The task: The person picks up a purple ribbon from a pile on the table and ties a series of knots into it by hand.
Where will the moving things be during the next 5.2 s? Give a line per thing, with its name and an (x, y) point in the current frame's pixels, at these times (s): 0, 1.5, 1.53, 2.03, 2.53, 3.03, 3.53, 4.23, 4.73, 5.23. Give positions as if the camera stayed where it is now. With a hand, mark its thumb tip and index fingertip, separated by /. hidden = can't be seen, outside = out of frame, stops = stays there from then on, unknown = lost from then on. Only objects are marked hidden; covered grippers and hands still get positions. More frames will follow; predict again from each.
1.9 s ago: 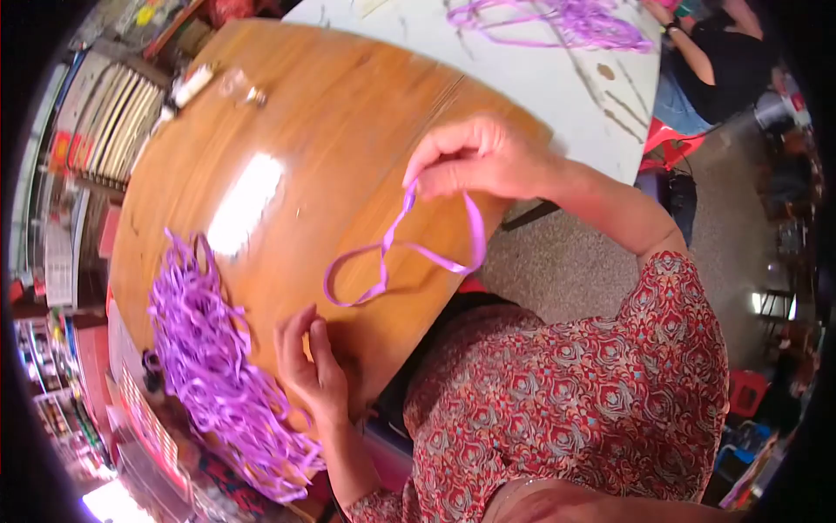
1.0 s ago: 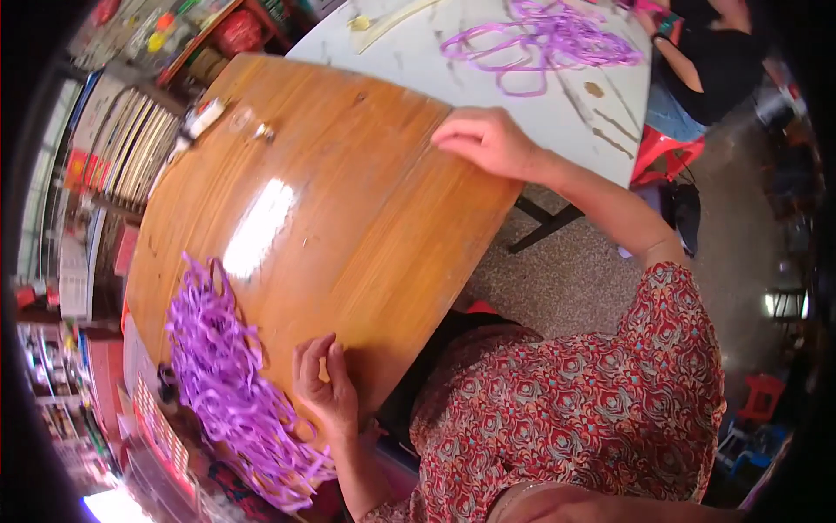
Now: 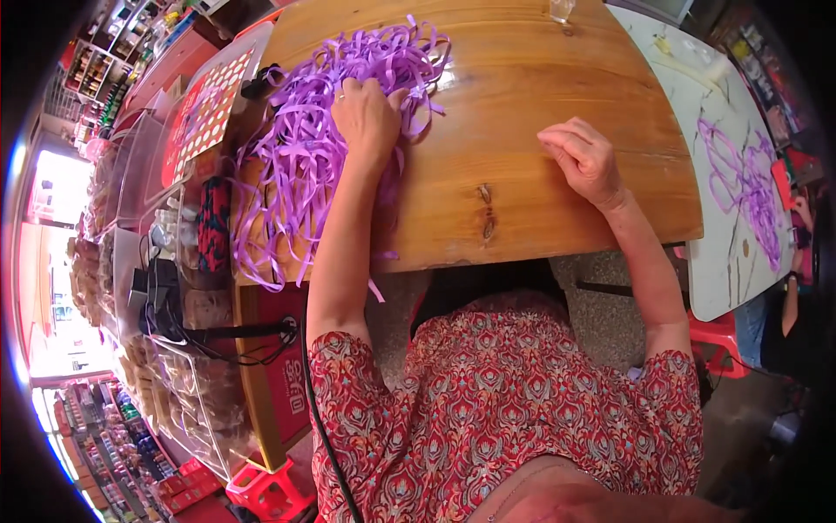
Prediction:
purple ribbon: hidden (522, 68) (520, 64) (547, 124) (525, 107) (533, 131) (558, 159) (537, 153) (541, 156) (573, 147)
left hand: (394, 87)/(374, 90) (411, 66)/(411, 54) (395, 65)/(390, 50) (538, 115)/(531, 90) (394, 90)/(394, 84) (552, 128)/(556, 97) (541, 143)/(551, 121) (559, 160)/(559, 157) (560, 165)/(562, 155) (557, 154)/(557, 142)
right hand: (553, 141)/(548, 137) (548, 101)/(537, 84) (552, 103)/(539, 85) (552, 115)/(542, 82) (629, 136)/(618, 125) (598, 149)/(585, 132) (595, 160)/(592, 147) (608, 163)/(606, 143) (585, 175)/(585, 164) (590, 168)/(577, 147)

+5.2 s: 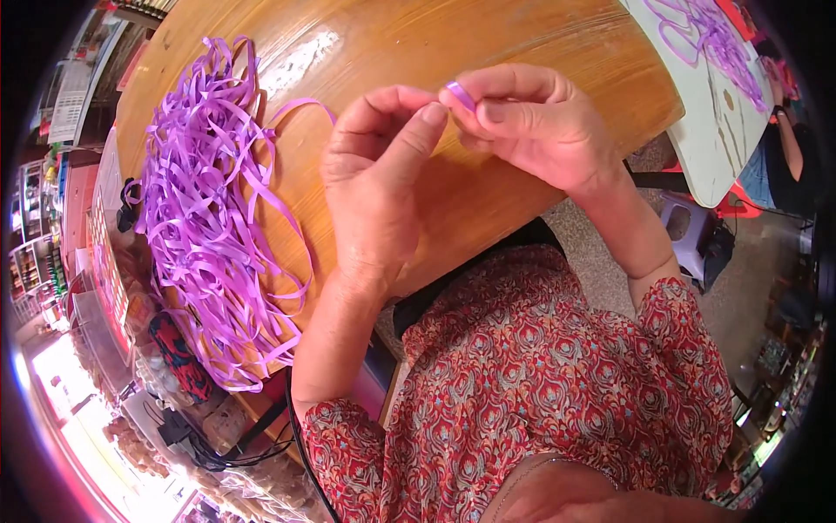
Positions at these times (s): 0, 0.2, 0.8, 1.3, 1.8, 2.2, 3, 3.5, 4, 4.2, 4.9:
purple ribbon: (451, 94) (433, 92) (432, 112) (320, 110) (373, 142) (384, 141) (412, 129) (408, 131) (432, 125) (441, 121) (415, 141)
left hand: (432, 116)/(424, 96) (433, 119)/(426, 94) (427, 122)/(427, 107) (428, 134)/(429, 123) (407, 122)/(404, 117) (410, 131)/(404, 115) (403, 136)/(404, 119) (404, 139)/(404, 126) (414, 134)/(424, 122) (420, 133)/(430, 120) (393, 127)/(390, 96)
right hand: (494, 115)/(457, 92) (469, 111)/(441, 89) (462, 124)/(440, 96) (442, 142)/(412, 126) (447, 123)/(434, 97) (430, 118)/(430, 106) (438, 118)/(424, 101) (439, 133)/(434, 120) (450, 114)/(452, 108) (454, 104)/(453, 93) (434, 182)/(411, 95)

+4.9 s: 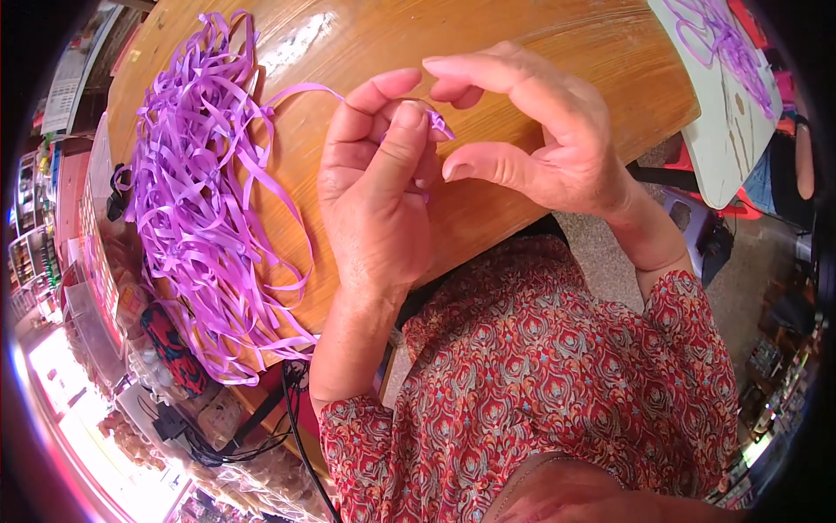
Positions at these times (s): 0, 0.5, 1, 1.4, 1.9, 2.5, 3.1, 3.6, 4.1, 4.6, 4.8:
purple ribbon: (434, 123) (389, 151) (428, 148) (441, 164) (288, 35) (304, 128) (466, 97) (447, 105) (416, 119) (369, 119) (374, 123)
left hand: (411, 106)/(406, 72) (425, 126)/(387, 71) (454, 138)/(448, 115) (432, 181)/(423, 172) (239, 86)/(341, 47) (135, 163)/(154, 122) (452, 103)/(449, 67) (429, 93)/(432, 47) (463, 102)/(459, 96) (492, 120)/(487, 110) (494, 131)/(489, 120)
right hand: (455, 168)/(436, 70) (469, 133)/(467, 111) (535, 102)/(539, 94) (634, 55)/(626, 43) outside (549, 77)/(521, 66) (489, 95)/(467, 67) (519, 95)/(498, 73) (550, 91)/(544, 50) (532, 110)/(523, 91) (557, 110)/(548, 100)

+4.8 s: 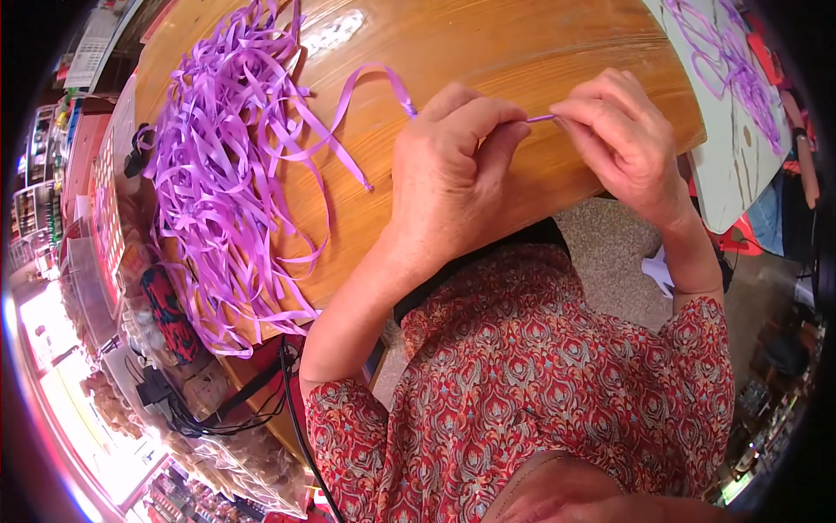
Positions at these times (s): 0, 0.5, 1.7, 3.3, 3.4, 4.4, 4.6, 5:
purple ribbon: (409, 109) (539, 98) (485, 126) (436, 130) (436, 130) (477, 107) (475, 108) (479, 118)
left hand: (516, 129)/(513, 118) (525, 105)/(517, 86) (527, 118)/(524, 106) (481, 114)/(469, 110) (477, 113)/(465, 110) (475, 125)/(464, 108) (471, 124)/(461, 107) (476, 130)/(467, 117)
right hand: (573, 117)/(567, 106) (571, 130)/(551, 107) (546, 121)/(529, 91) (516, 102)/(517, 86) (523, 103)/(523, 83) (504, 105)/(501, 88) (504, 109)/(506, 91) (502, 118)/(505, 112)

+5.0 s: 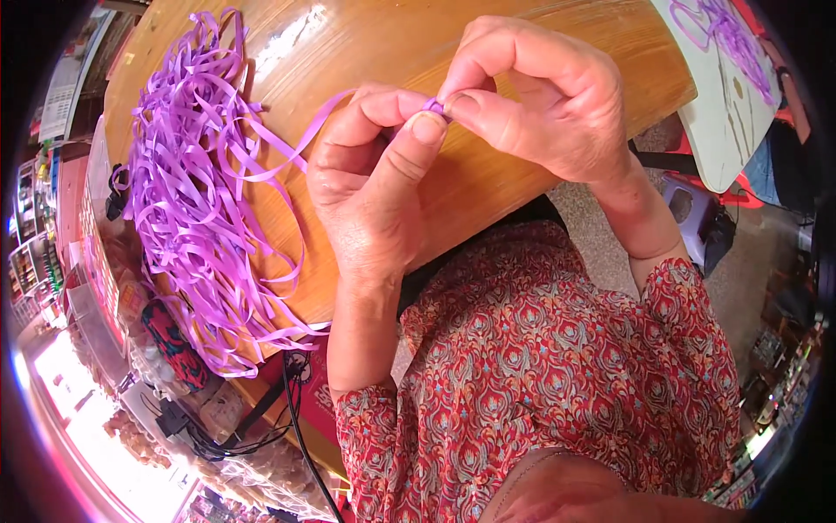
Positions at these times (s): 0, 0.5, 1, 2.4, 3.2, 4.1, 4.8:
purple ribbon: (432, 109) (420, 124) (405, 131) (412, 117) (434, 109) (430, 133) (385, 114)
left hand: (432, 122)/(420, 110) (457, 129)/(441, 101) (446, 121)/(431, 97) (287, 195)/(282, 184) (430, 123)/(426, 103) (396, 159)/(388, 156) (273, 221)/(267, 215)
right hand: (459, 105)/(461, 97) (477, 92)/(473, 82) (472, 100)/(470, 54) (563, 16)/outside (466, 109)/(456, 92) (667, 58)/(672, 54) (704, 21)/(706, 14)

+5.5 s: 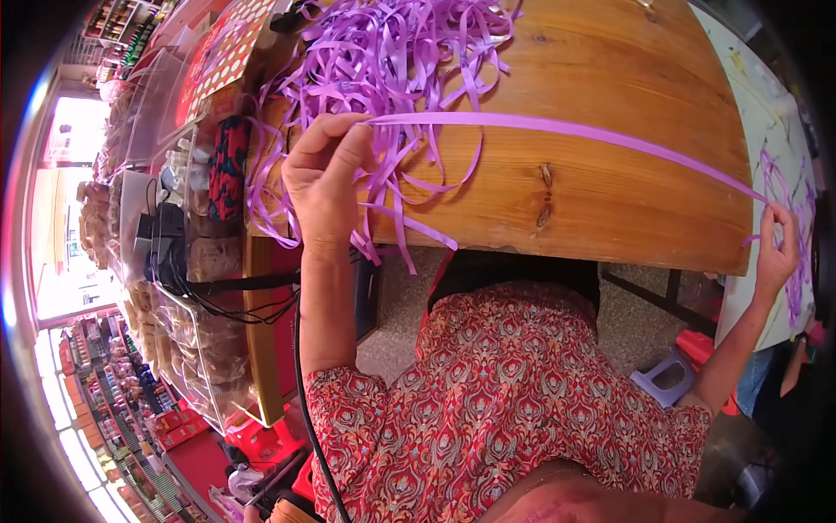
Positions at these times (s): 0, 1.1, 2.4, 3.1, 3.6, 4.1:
purple ribbon: (562, 127) (537, 125) (688, 179) (668, 190) (675, 179) (671, 200)
left hand: (368, 131)/(370, 121) (236, 128)/(254, 117) (679, 144)/(686, 130) (668, 170)/(670, 140) (664, 174)/(669, 165) (673, 182)/(676, 175)
right hand: (772, 211)/(773, 205) (755, 221)/(756, 212) (704, 207)/(720, 189) (682, 192)/(693, 173) (676, 192)/(695, 166) (676, 200)/(690, 181)

